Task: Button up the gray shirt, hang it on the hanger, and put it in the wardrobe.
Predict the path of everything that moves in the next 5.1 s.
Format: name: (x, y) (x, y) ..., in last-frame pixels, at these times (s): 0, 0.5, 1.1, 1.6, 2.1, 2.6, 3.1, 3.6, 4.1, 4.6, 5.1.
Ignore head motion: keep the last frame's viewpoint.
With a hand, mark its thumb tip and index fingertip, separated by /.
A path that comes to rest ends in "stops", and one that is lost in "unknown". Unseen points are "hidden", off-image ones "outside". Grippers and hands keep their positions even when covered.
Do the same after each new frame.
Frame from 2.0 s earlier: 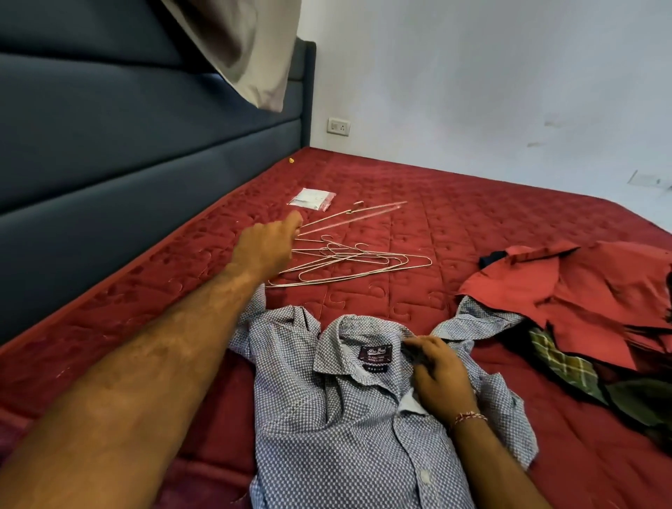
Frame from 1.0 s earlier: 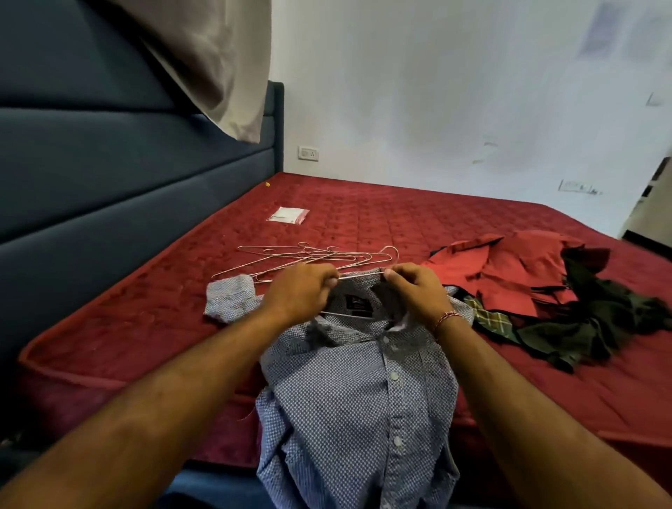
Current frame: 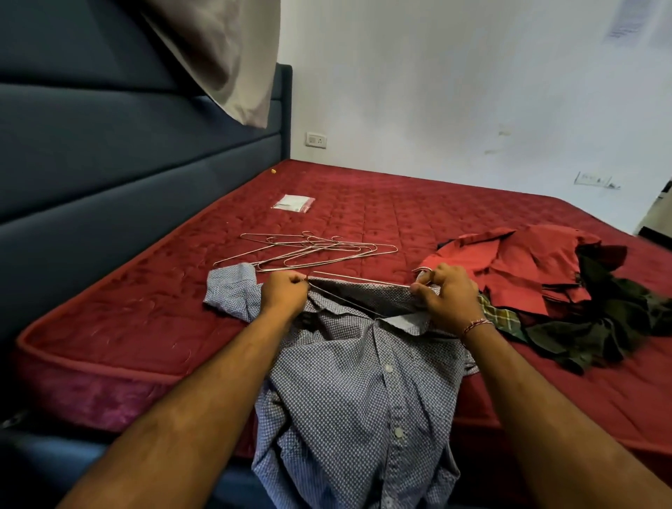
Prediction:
gray patterned shirt: (357, 388) (357, 389) (351, 390) (354, 393) (352, 385) (364, 263) outside outside hidden hidden hidden
wire hanger: (362, 290) (364, 295) (360, 298) (364, 302) (351, 296) (384, 132) outside hidden hidden hidden hidden
left hand: (305, 287)/(312, 289) (334, 277)/(346, 274) (349, 307)/(337, 303) (344, 301)/(336, 285) (330, 298)/(322, 293) (359, 137)/(346, 136) outside unknown
right hand: (410, 288)/(419, 294) (375, 289)/(384, 283) (380, 315)/(390, 313) (385, 310)/(387, 304) (363, 297)/(368, 297) (403, 133)/(405, 130) outside unknown

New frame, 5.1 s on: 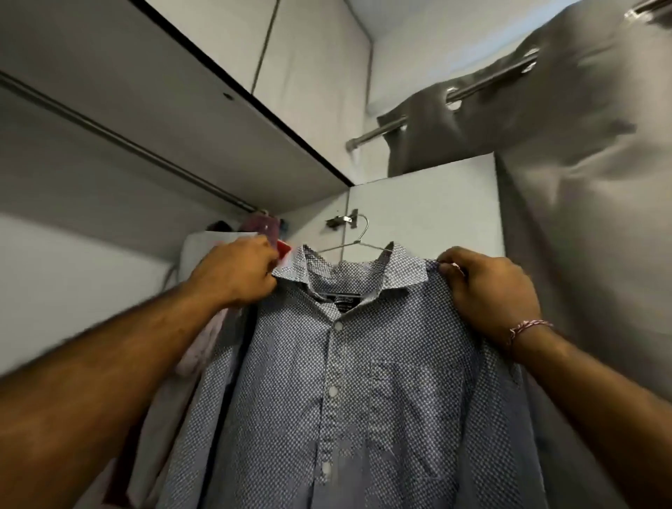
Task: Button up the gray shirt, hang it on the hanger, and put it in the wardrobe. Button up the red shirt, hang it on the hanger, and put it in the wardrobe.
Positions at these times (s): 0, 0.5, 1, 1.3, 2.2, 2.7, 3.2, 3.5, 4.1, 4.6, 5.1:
gray patterned shirt: (352, 388) (237, 335) (207, 295) (205, 304) hidden hidden hidden hidden hidden hidden hidden
wire hanger: (355, 248) (242, 232) (216, 200) (216, 212) hidden hidden hidden hidden hidden hidden hidden
left hand: (268, 279)/(267, 275) (194, 251)/(190, 223) (195, 247)/(195, 227) (195, 253)/(196, 232) (457, 384)/(451, 328) unknown
right hand: (435, 266)/(430, 263) (293, 247)/(288, 247) (245, 208)/(246, 207) (242, 215)/(245, 214) (507, 371)/(506, 316) unknown

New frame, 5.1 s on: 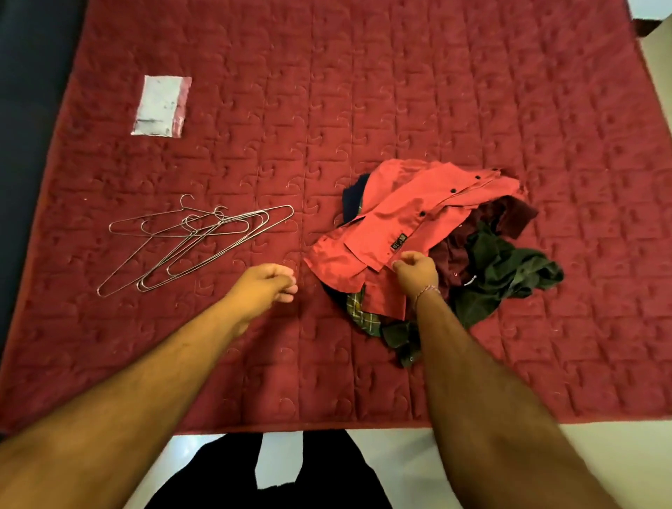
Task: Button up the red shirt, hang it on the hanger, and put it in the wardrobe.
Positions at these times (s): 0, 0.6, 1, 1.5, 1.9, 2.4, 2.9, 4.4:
red shirt: (410, 215) (402, 215) (393, 222) (322, 228) (244, 258) (134, 286) (25, 320) (173, 359)
left hand: (289, 281)/(293, 278) (283, 255)/(289, 254) (314, 284)/(303, 284) (211, 339)/(178, 336) (164, 306)/(171, 322) (110, 234)/(121, 224) outside (19, 160)/(92, 109)
right hand: (390, 265)/(395, 263) (318, 284)/(315, 265) (320, 302)/(313, 298) (283, 249)/(287, 247) (212, 276)/(209, 264) (117, 311)/(121, 311) (166, 220)/(160, 162) (138, 212)/(115, 188)

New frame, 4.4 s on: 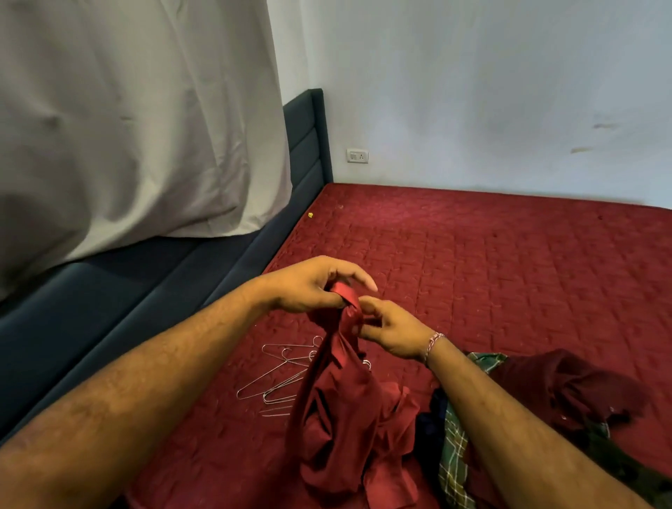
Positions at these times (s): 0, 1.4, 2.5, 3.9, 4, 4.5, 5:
red shirt: (352, 409) (313, 354) (249, 370) (314, 458) (314, 456) (306, 492) (311, 487)
left hand: (345, 299)/(374, 288) (193, 247)/(193, 252) (122, 258)/(130, 252) (291, 454)/(292, 450) (302, 486)/(301, 485) outside outside
right hand: (353, 328)/(346, 316) (452, 297)/(471, 300) (441, 341)/(451, 356) (375, 493)/(378, 494) outside outside outside

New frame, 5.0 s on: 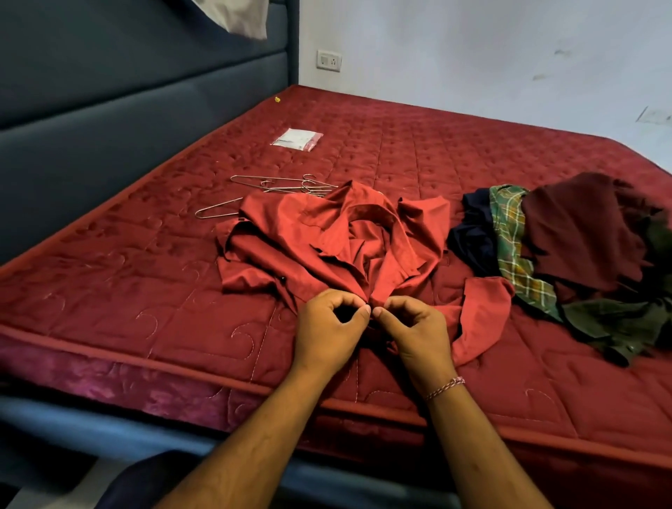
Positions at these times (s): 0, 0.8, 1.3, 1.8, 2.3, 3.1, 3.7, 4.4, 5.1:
right hand: (376, 313)/(379, 312) (375, 317)/(379, 315) (377, 317)/(381, 315) (373, 320)/(375, 317) (380, 315)/(376, 314) (381, 316)/(384, 309) (389, 320)/(379, 308) (370, 319)/(375, 305) (372, 316)/(370, 314)

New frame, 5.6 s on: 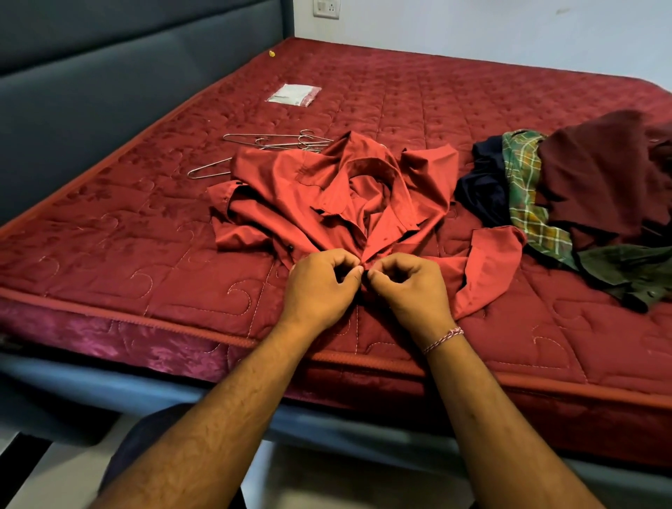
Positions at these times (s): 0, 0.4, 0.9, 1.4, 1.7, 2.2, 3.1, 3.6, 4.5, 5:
red shirt: (352, 203) (354, 206) (369, 201) (357, 183) (354, 216) (347, 209) stops
left hand: (359, 269)/(361, 269) (337, 283)/(338, 271) (324, 195)/(324, 195) (346, 212)/(360, 205) (328, 300)/(331, 270) (343, 290)/(335, 288) (362, 271)/(363, 271) (359, 274)/(361, 276) (361, 277)/(364, 282) (355, 278)/(361, 280)
right hand: (368, 275)/(370, 278) (368, 301)/(383, 296) (438, 227)/(447, 231) (429, 260)/(429, 254) (443, 334)/(437, 324) (402, 282)/(407, 279) (374, 278)/(378, 271) (378, 281)/(373, 276) (365, 286)/(368, 283) (371, 285)/(370, 287)

